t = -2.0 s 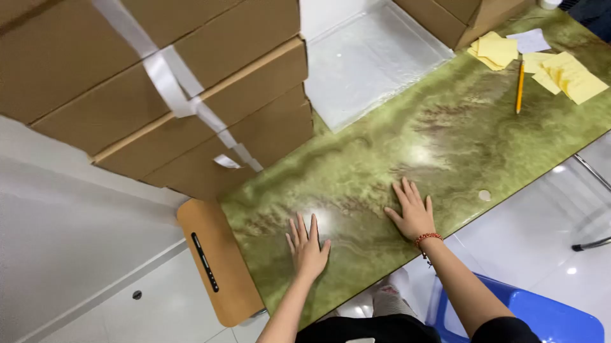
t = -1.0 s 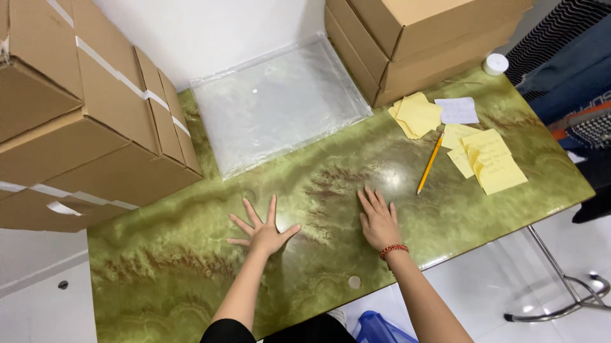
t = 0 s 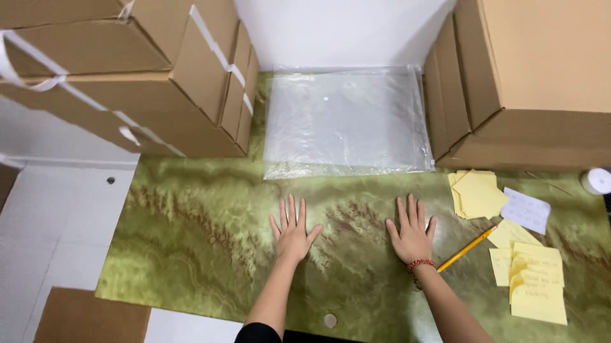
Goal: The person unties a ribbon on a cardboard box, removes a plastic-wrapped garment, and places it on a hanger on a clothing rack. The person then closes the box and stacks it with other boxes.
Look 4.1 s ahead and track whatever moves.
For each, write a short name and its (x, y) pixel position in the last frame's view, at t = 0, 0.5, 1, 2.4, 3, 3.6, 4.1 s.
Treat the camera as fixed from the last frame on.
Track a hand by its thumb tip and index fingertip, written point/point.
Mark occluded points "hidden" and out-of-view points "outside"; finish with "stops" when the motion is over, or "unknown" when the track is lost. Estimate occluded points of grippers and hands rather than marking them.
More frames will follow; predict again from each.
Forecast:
left hand: (322, 225)/(304, 200) (322, 205)/(294, 189) (321, 183)/(289, 161) (248, 188)/(253, 175) (24, 81)/(42, 61) outside outside
right hand: (387, 219)/(397, 198) (384, 213)/(392, 193) (374, 206)/(387, 184) (309, 180)/(321, 163) outside outside outside

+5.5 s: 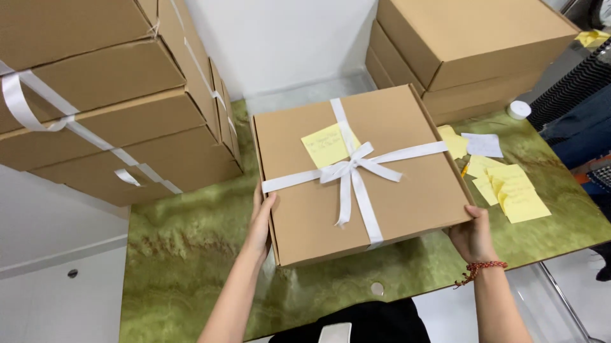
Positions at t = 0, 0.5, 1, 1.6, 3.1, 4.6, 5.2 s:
brown cardboard box: (361, 173) (337, 200) stops
white ribbon: (353, 164) (330, 195) stops
yellow sticky note with writing: (329, 145) (310, 182) (315, 182) (305, 177) (298, 180) (515, 202) (518, 194)
left hand: (276, 192)/(259, 178) (282, 206)/(270, 189) (293, 188)/(286, 175) (279, 174)/(274, 165) (278, 190)/(279, 194) (431, 195)/(434, 193) (390, 171)/(394, 171)
right hand: (468, 206)/(451, 191) (427, 217)/(424, 207) (401, 191)/(395, 179) (378, 194)/(374, 185) (386, 209)/(373, 200) (521, 203)/(530, 210) (520, 188)/(523, 184)

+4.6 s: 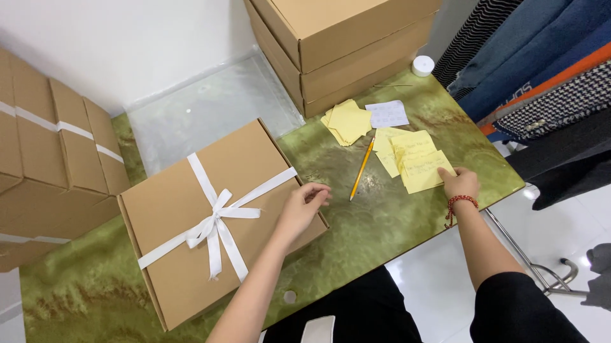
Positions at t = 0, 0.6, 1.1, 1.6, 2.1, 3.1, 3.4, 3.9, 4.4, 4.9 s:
white ribbon: (216, 216) (216, 216) (219, 213) (219, 216) (219, 215) (214, 215) (221, 211) (229, 213) (234, 199) (216, 191)
left hand: (325, 193)/(330, 189) (268, 181)/(276, 179) (194, 225)/(199, 231) (218, 240)/(206, 227) (218, 233)/(213, 233) (144, 250)/(142, 254) (134, 256)/(118, 246) (225, 222)/(222, 214) (144, 241)/(144, 231) (98, 242)/(100, 234)
right hand: (437, 168)/(447, 172) (427, 157)/(431, 152) (259, 187)/(256, 184) (241, 209)/(243, 205) (231, 220)/(237, 215) (290, 147)/(294, 146) (298, 142)/(293, 126) (252, 209)/(249, 199) (302, 152)/(297, 149) (317, 135)/(316, 135)

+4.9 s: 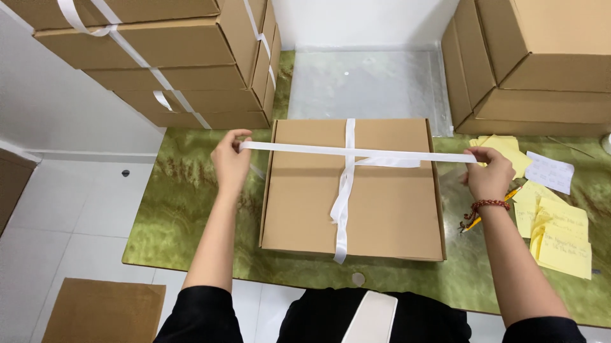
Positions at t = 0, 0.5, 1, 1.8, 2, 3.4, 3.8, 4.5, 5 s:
white ribbon: (351, 153) (352, 112) (351, 116) (342, 138) (340, 147) (337, 244) (314, 215) (348, 199) (332, 243)
left hand: (247, 142)/(252, 136) (270, 111)/(271, 108) (218, 119)/(219, 108) (258, 135)/(260, 135) (219, 150)/(235, 152) (289, 208)/(280, 203) (313, 199)/(307, 193) (340, 186)/(346, 181) (266, 208)/(269, 201)
right hand: (466, 154)/(466, 153) (446, 117)/(447, 112) (456, 120)/(455, 122) (407, 129)/(403, 115) (437, 131)/(434, 126) (409, 255)/(395, 241) (311, 243)/(320, 238) (407, 202)/(411, 214) (358, 124)/(361, 132)

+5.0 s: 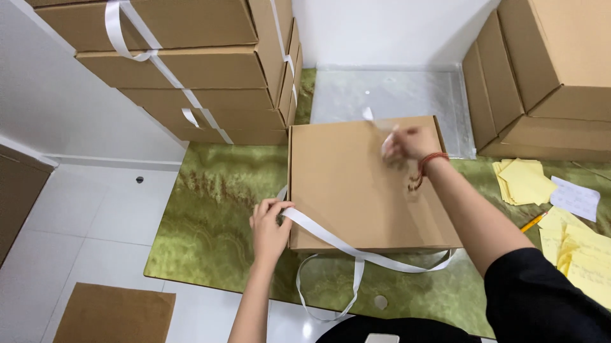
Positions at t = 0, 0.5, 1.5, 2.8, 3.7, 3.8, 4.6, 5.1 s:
brown cardboard box: (370, 184) (366, 179) (451, 86) (380, 159) outside stops
white ribbon: (355, 252) (355, 253) (353, 199) (249, 213) outside outside outside outside
left hand: (290, 215)/(293, 208) (289, 209)/(284, 214) (356, 195)/(353, 174) (249, 191)/(254, 188) outside outside outside outside
right hand: (382, 136)/(383, 143) (435, 210)/(442, 215) (555, 134)/(531, 131) (437, 170)/(458, 163) outside outside outside outside

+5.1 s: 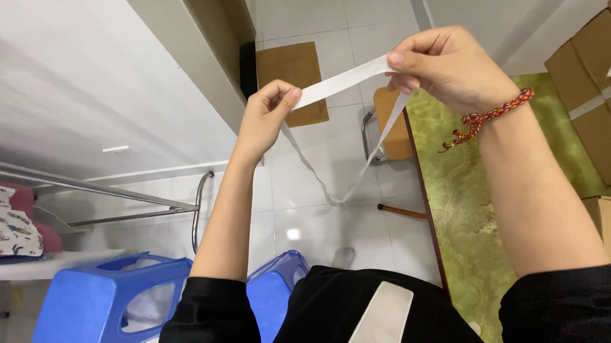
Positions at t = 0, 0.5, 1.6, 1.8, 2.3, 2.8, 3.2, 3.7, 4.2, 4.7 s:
white ribbon: (342, 81) (376, 53) (366, 109) (351, 105) (446, 115) (489, 97) (501, 128) (607, 220) outside outside
left hand: (297, 91)/(296, 105) (320, 87)/(352, 92) (392, 30)/(407, 24) (331, 4)/outside (366, 100)/(381, 108) (451, 176)/(461, 187) (443, 196)/(445, 205) (475, 243)/(467, 247) outside outside
right hand: (387, 59)/(388, 75) (389, 43)/(379, 58) (367, 147)/(340, 157) (379, 162)/(363, 170) (484, 86)/(467, 83) (555, 3)/outside (585, 50)/(578, 30) outside outside outside

